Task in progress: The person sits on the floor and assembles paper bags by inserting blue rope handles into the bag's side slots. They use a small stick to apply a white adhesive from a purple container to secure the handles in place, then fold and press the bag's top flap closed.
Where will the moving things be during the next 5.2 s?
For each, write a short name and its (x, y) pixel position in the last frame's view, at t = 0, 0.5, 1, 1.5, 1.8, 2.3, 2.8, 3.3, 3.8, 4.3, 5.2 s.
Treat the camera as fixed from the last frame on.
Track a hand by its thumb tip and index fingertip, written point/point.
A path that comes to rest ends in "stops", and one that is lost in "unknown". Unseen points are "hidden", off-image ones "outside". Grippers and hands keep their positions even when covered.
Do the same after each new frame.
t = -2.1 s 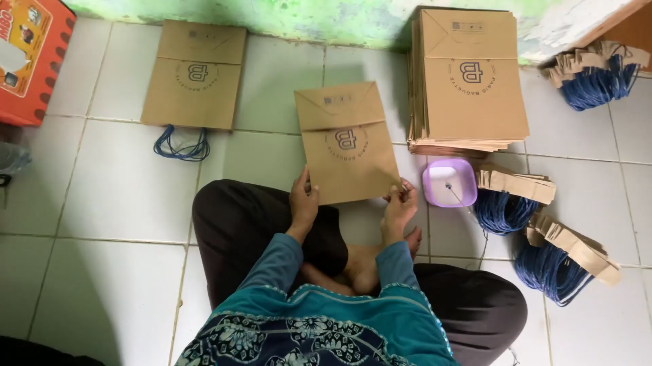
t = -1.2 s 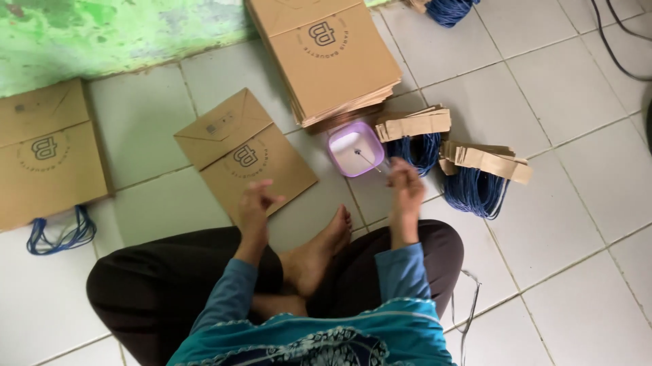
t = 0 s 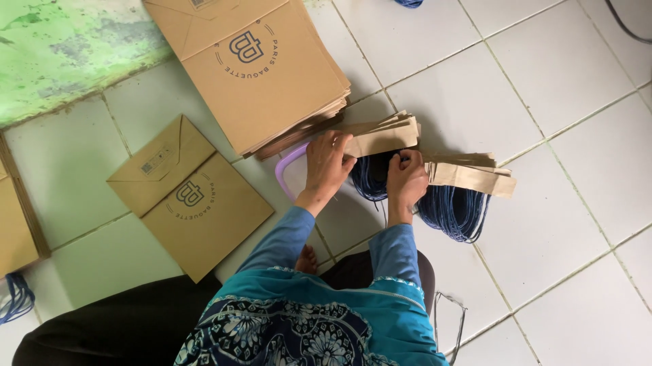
blue rope handle with paper strip: hidden hidden hidden hidden hidden (336, 180) (183, 286) (241, 260) (196, 280) (217, 259) (200, 276)
blue rope handle with paper strip: hidden hidden hidden hidden hidden hidden hidden (245, 268) (229, 281) stops
left hand: (352, 160)/(349, 138) (353, 156)/(352, 129) (349, 163)/(349, 139) (357, 172)/(353, 141) (360, 163)/(358, 133) (331, 201)/(322, 168) (187, 284)/(201, 278) (239, 270)/(240, 261) (156, 286)/(218, 251) (194, 273)/(229, 259) (204, 284)/(218, 254)
right hand: (398, 158)/(402, 157) (402, 153)/(406, 150) (396, 155)/(402, 150) (402, 154)/(406, 147) (411, 149)/(414, 144) (376, 169)/(371, 168) (235, 278)/(236, 302) (282, 250)/(285, 257) (240, 293)/(233, 285) (210, 308)/(206, 306) (328, 197)/(329, 196)

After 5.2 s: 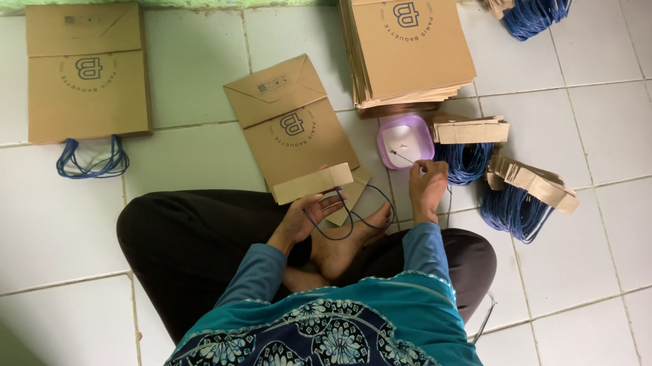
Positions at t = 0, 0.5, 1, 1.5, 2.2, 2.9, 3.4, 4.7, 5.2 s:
small glue stick: (406, 160) (414, 156) (328, 195) (321, 199) (337, 189) (375, 174) (359, 179) (324, 199) (346, 184)
left hand: (319, 194)/(334, 174) (325, 189)/(339, 181) (330, 192)/(335, 174) stops
right hand: (418, 165)/(419, 165) (427, 168)/(427, 167) (346, 208)/(346, 202) (338, 211)/(337, 207) (351, 206)/(350, 202) (388, 194)/(388, 191) (375, 197)/(374, 195) (338, 216)/(336, 210) (362, 204)/(359, 199)

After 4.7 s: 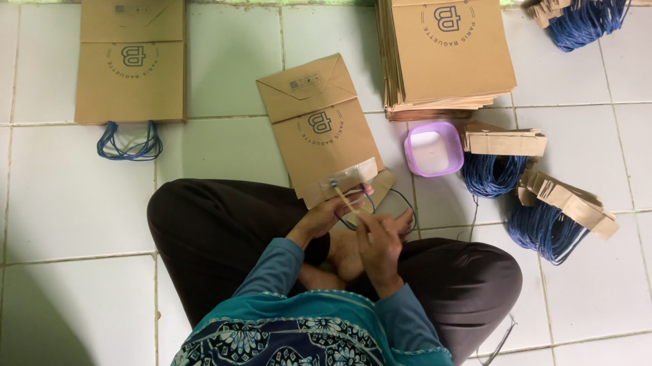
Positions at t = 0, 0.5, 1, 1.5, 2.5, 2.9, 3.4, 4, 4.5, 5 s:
small glue stick: (346, 200) (370, 187) (337, 201) (346, 201) (359, 197) (375, 191) (385, 186) (383, 186) (364, 197) (383, 188)
left hand: (352, 199)/(364, 181) (354, 197)/(364, 180) (354, 195)/(364, 181) (352, 195)/(361, 177) (346, 205)/(358, 173) (347, 205)/(362, 174) (345, 205)/(357, 171) stops
right hand: (358, 218)/(357, 212) (384, 209)/(382, 204) (355, 216)/(354, 212) (360, 219)/(360, 214) (378, 213)/(375, 210) (386, 213)/(385, 207) (400, 208)/(398, 201) (398, 209)/(396, 202) (374, 214)/(371, 210) (395, 212)/(394, 205)

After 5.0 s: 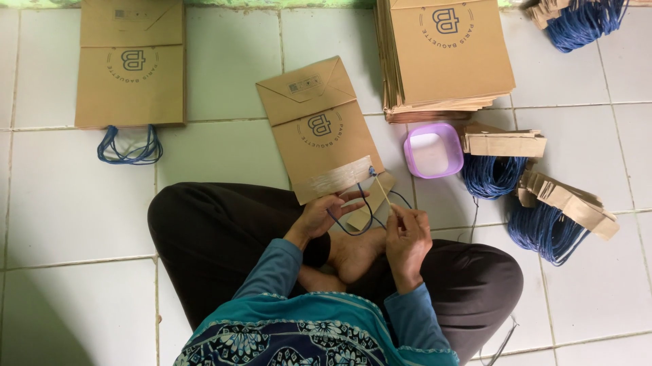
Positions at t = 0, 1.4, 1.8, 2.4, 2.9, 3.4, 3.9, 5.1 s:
small glue stick: (382, 189) (324, 208) (340, 203) (329, 208) (333, 206) (351, 198) (321, 200) (330, 195)
left hand: (344, 203)/(355, 172) (348, 198)/(352, 180) (348, 195)/(353, 183) (346, 197)/(350, 182) (345, 206)/(353, 180) (344, 204)/(349, 177) (347, 199)/(355, 184) (342, 198)/(347, 185)
right hand: (394, 213)/(394, 206) (343, 221)/(340, 216) (359, 214)/(358, 208) (352, 211)/(353, 208) (351, 216)/(350, 209) (372, 213)/(368, 209) (341, 213)/(338, 209) (345, 212)/(342, 208)

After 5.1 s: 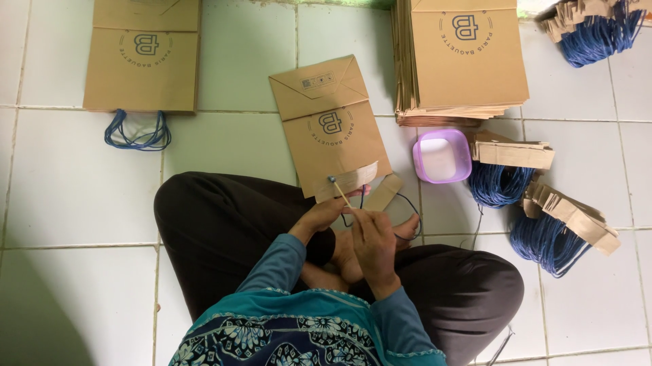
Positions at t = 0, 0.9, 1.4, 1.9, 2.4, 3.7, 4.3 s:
blue rope handle with paper strip: (346, 183) (345, 182) (344, 182) (347, 183) (345, 181) (343, 180) (331, 180)
small glue stick: (341, 194) (344, 195) (331, 209) (333, 195) (360, 191) (402, 179) (439, 173)
left hand: (349, 198)/(354, 185) (351, 194)/(355, 186) (349, 196)/(354, 180) (356, 190)/(356, 191) (346, 198)/(353, 180) (349, 202)/(363, 174) (355, 184)/(355, 173)
right hand: (355, 212)/(353, 208) (353, 217)/(351, 209) (348, 221)/(347, 217) (351, 209)/(347, 205) (372, 209)/(369, 205) (414, 200)/(414, 195) (334, 212)/(340, 204)

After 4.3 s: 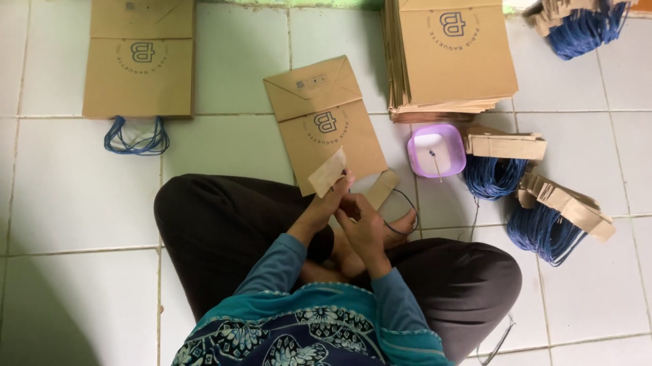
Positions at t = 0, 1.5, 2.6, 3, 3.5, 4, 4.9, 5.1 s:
blue rope handle with paper strip: (329, 176) (349, 186) (354, 185) stops
left hand: (353, 180)/(352, 169) (333, 162)/(332, 164) (336, 166)/(335, 168) (337, 168)/(335, 170) stops
right hand: (332, 207)/(338, 199) (374, 189)/(376, 187) (372, 180)/(375, 174) (367, 179)/(368, 177) (365, 177)/(368, 174) (365, 176)/(367, 174) (336, 191)/(338, 184) (336, 190)/(337, 186)

